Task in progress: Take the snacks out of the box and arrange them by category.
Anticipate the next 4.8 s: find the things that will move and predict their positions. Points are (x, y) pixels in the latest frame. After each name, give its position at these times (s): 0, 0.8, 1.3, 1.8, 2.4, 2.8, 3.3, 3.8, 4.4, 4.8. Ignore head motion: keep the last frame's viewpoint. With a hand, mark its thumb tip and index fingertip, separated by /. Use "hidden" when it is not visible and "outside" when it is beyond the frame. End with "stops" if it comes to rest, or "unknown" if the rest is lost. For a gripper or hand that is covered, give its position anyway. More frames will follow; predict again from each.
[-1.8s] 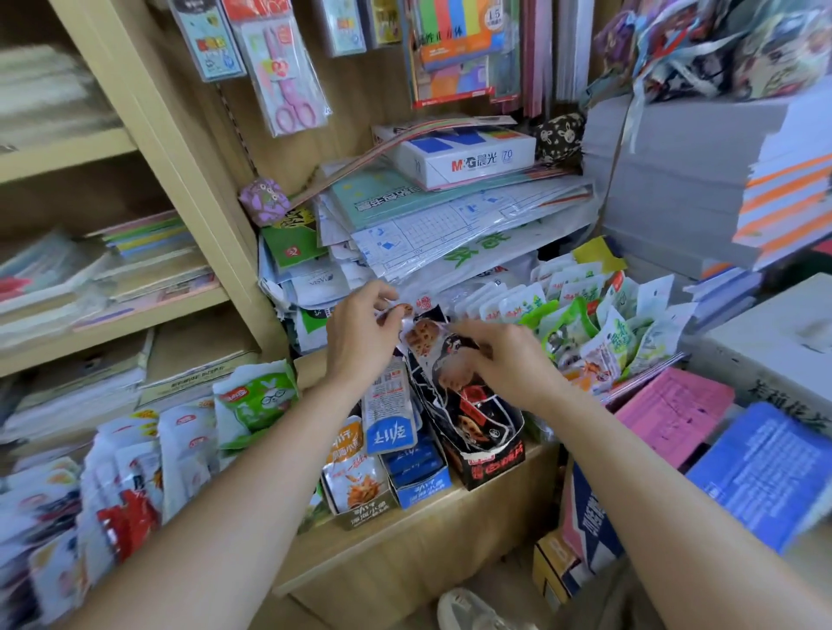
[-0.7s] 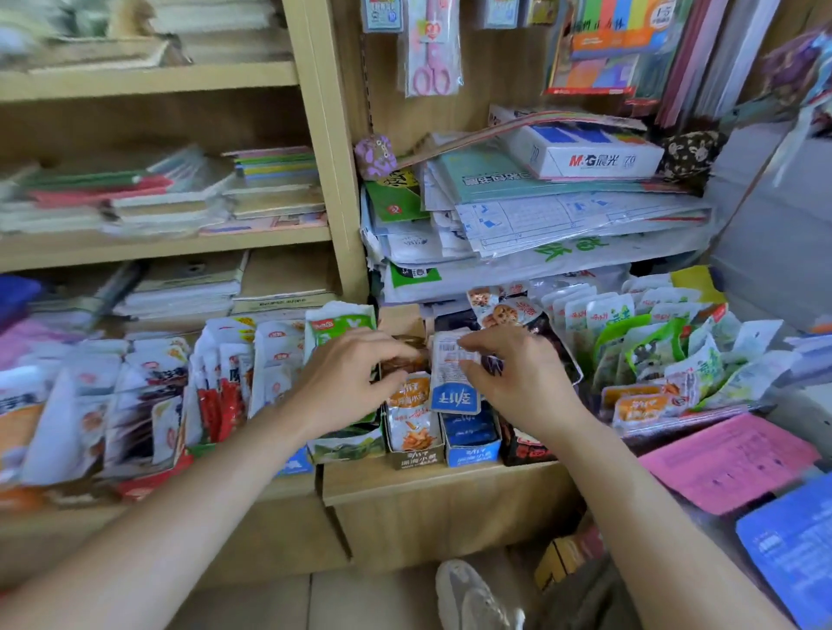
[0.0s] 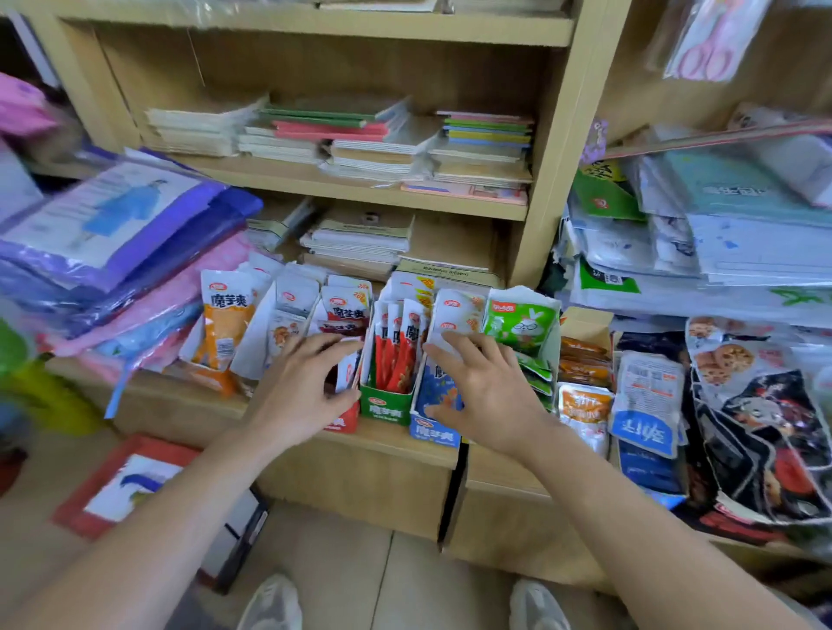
bunch of red konjac snack packets: (397, 348) (391, 349) (393, 359) (390, 327) (393, 307) (407, 290) (363, 256) (317, 301) (303, 291) (303, 291)
red konjac snack packet: (346, 373) (339, 355) (336, 348) hidden hidden hidden hidden (312, 377) (316, 367) (328, 362)
red snack display box: (338, 413) (338, 413) (338, 413) (338, 413) (338, 413) (338, 413) (314, 402) (307, 403) stops
left hand: (357, 388)/(359, 339) (338, 353)/(336, 357) (333, 343)/(333, 346) (394, 346)/(387, 312) (385, 312)/(385, 313) (315, 314)/(317, 300) (330, 417)/(342, 361) (312, 364)/(311, 364) (318, 352)/(312, 344) (340, 351)/(330, 353)
right hand: (426, 409)/(428, 345) (395, 348)/(399, 294) (413, 339)/(412, 330) (425, 309)/(427, 306) (413, 306)/(444, 280) (415, 298)/(424, 283) (386, 273)/(397, 260) (357, 304)/(368, 278) (332, 334)/(344, 328) (369, 341)/(359, 324)

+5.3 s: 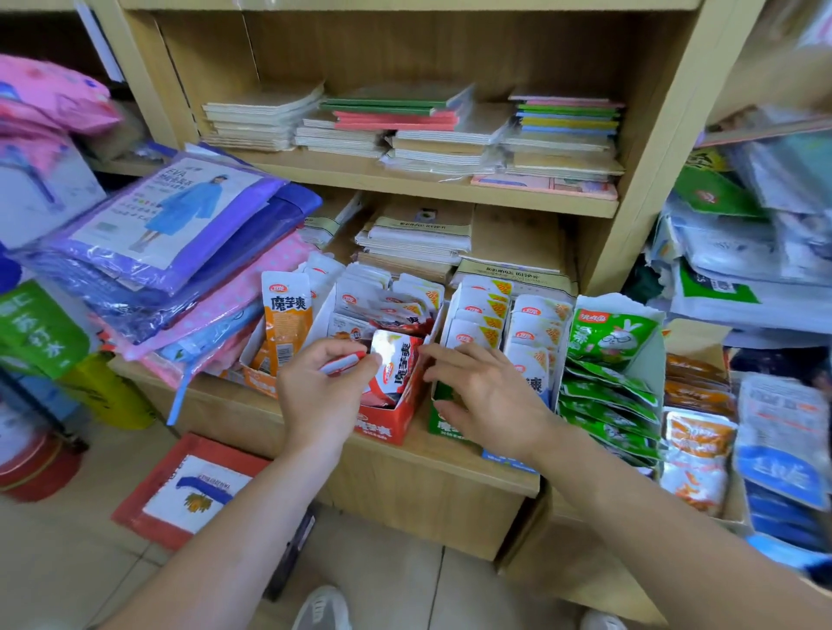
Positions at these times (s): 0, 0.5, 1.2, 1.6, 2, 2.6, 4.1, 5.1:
red konjac snack packet: (380, 366) (381, 359) (408, 324) (424, 318) (455, 277) (482, 284) hidden hidden
red snack display box: (381, 421) (381, 421) (403, 408) (402, 405) (402, 399) (407, 382) (413, 377) (393, 374)
left hand: (377, 355)/(367, 348) (375, 343)/(360, 334) (380, 441)/(395, 386) (380, 439)/(389, 371) (380, 417)/(378, 328) (408, 326)/(398, 322) (403, 352)/(411, 347) (475, 399)/(470, 383)
right hand: (440, 404)/(427, 381) (371, 393)/(402, 329) (419, 318)/(435, 304) (443, 307)/(448, 300) (483, 281)/(473, 265) (503, 295)/(500, 269) (486, 345)/(480, 321) (512, 354)/(504, 352)

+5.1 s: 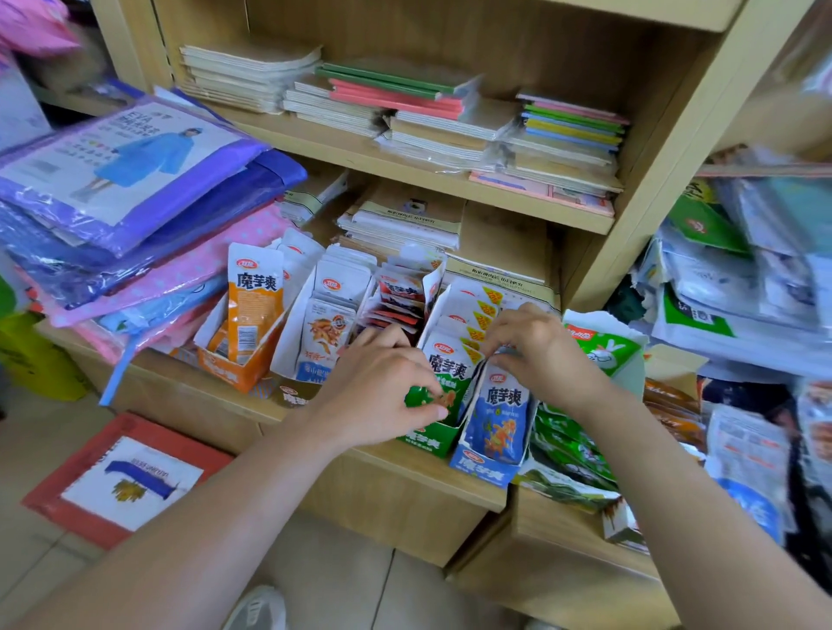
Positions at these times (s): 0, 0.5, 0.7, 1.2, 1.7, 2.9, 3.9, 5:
blue and white fish snack packet: hidden (459, 351) (458, 332) (473, 362) (662, 367) (707, 468) (724, 451) (733, 461)
left hand: (453, 407)/(448, 389) (467, 376)/(437, 385) (445, 362)/(433, 322) (450, 332)/(449, 307) (581, 472)/(601, 420) (653, 504)/(643, 484) (617, 506)/(617, 482) (480, 395)/(494, 382)
right hand: (494, 362)/(487, 359) (493, 318)/(493, 315) (519, 311)/(524, 310) (492, 363)/(492, 339) (700, 370)/(700, 354) (752, 492)/(758, 459) (738, 521)/(745, 490) (552, 487)/(543, 455)

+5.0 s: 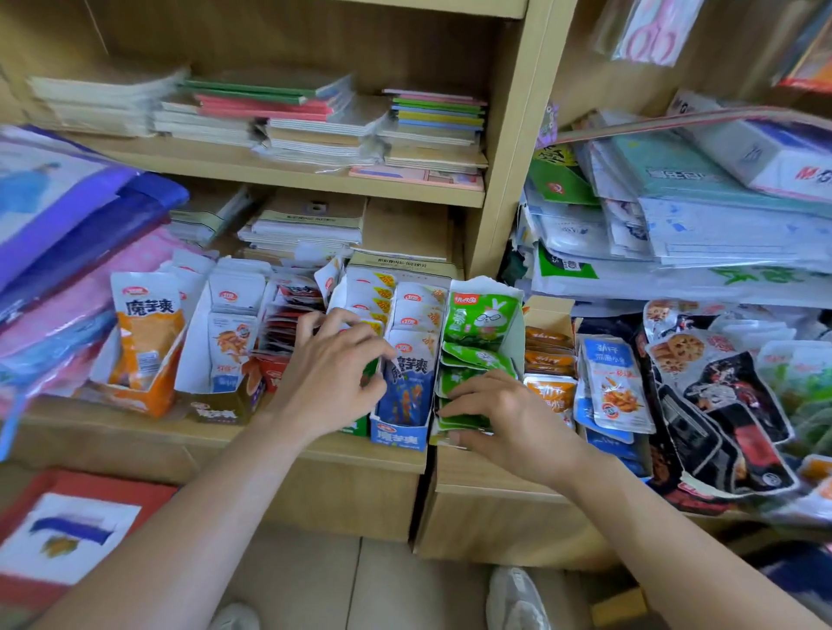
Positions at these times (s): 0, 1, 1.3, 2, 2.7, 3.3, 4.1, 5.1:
small stack of blue and white fish snack packets: (230, 351) (230, 351) (224, 352) (212, 293) (349, 318) (375, 314) (374, 324) (485, 412)
blue and white fish snack packet: hidden hidden hidden (199, 361) hidden hidden (217, 339) (507, 401)
left hand: (379, 371)/(393, 357) (212, 413)/(219, 380) (171, 423)/(197, 392) (162, 408)/(186, 399) (228, 342)/(238, 304) (233, 330)/(239, 309) (198, 358)/(168, 322) (479, 405)/(463, 378)
right hand: (451, 437)/(441, 412) (270, 382)/(268, 352) (228, 336)/(235, 309) (242, 274)/(245, 282) (377, 305)/(378, 324) (405, 303)/(402, 316) (404, 339)/(402, 342) (507, 440)/(532, 404)

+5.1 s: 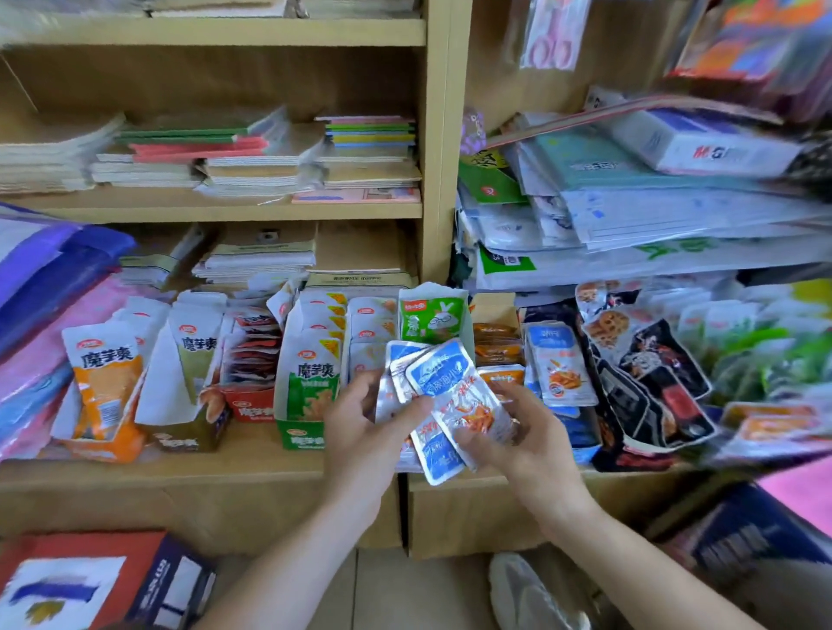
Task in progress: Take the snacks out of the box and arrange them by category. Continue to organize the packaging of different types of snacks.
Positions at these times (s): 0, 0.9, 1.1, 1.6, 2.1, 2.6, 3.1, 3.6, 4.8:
small stack of blue and white fish snack packets: (435, 409) (454, 378) (452, 378) (519, 359) (550, 342) stops
blue and white fish snack packet: (458, 396) (486, 392) (482, 393) (540, 373) (570, 364) (570, 383) stops
orange and white fish snack packets: (774, 423) (774, 423) (774, 423) (774, 423) (774, 423) (774, 423) (774, 423) (774, 423) outside
left hand: (429, 404)/(411, 381) (474, 372)/(460, 362) (472, 373)/(454, 361) (528, 348)/(519, 342) (522, 372)/(522, 344) (412, 458)/(415, 418) (429, 441)/(417, 410) (559, 471)/(579, 422) (630, 471)/(635, 415)
right hand: (457, 432)/(479, 395) (604, 358)/(592, 326) (540, 420)/(561, 394) (597, 390)/(594, 363) (567, 426)/(567, 368) (584, 471)/(573, 424) (564, 467)/(562, 423) (634, 482)/(616, 445) outside

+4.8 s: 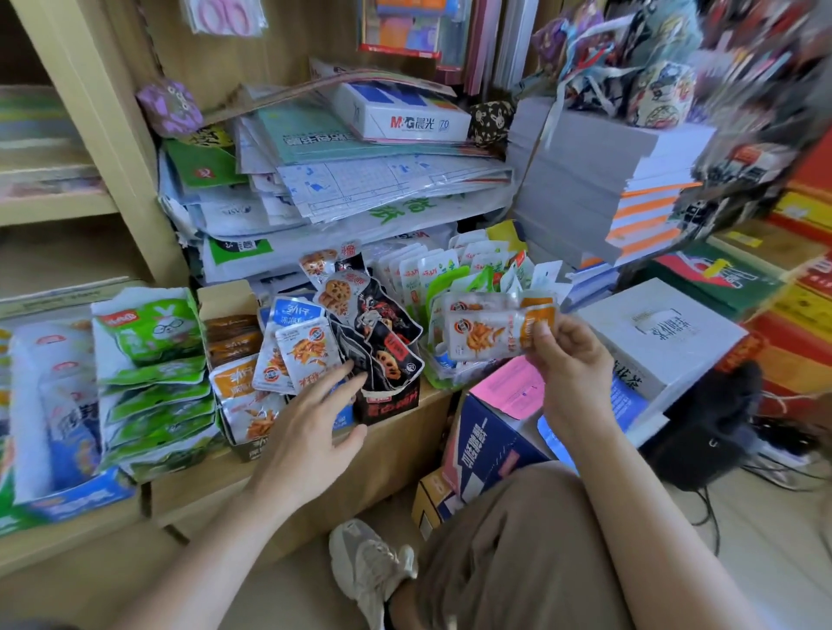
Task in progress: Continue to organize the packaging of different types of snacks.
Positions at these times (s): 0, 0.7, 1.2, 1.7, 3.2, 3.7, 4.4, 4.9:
orange and white fish snack packets: (497, 329) (332, 353) (257, 400) (246, 387) (246, 387) (246, 387) (246, 387) hidden
blue and white fish snack packet: hidden hidden (435, 351) (435, 351) (467, 326) (437, 306) (383, 354) (309, 368)
blue and white fish snack packet: hidden hidden hidden hidden hidden (475, 336) (473, 329) (427, 279)
left hand: (365, 420)/(364, 369) (272, 470)/(277, 440) (177, 446)/(178, 426) (222, 439)/(216, 413) (460, 296)/(451, 287) (412, 287)/(409, 280) (353, 352)/(351, 349) (281, 358)/(279, 350)
right hand: (539, 326)/(536, 326) (374, 336)/(373, 333) (262, 377)/(250, 376) (288, 394)/(281, 365) (490, 365)/(506, 308) (489, 344)/(487, 294) (476, 318)/(480, 312) (446, 263)/(451, 255)

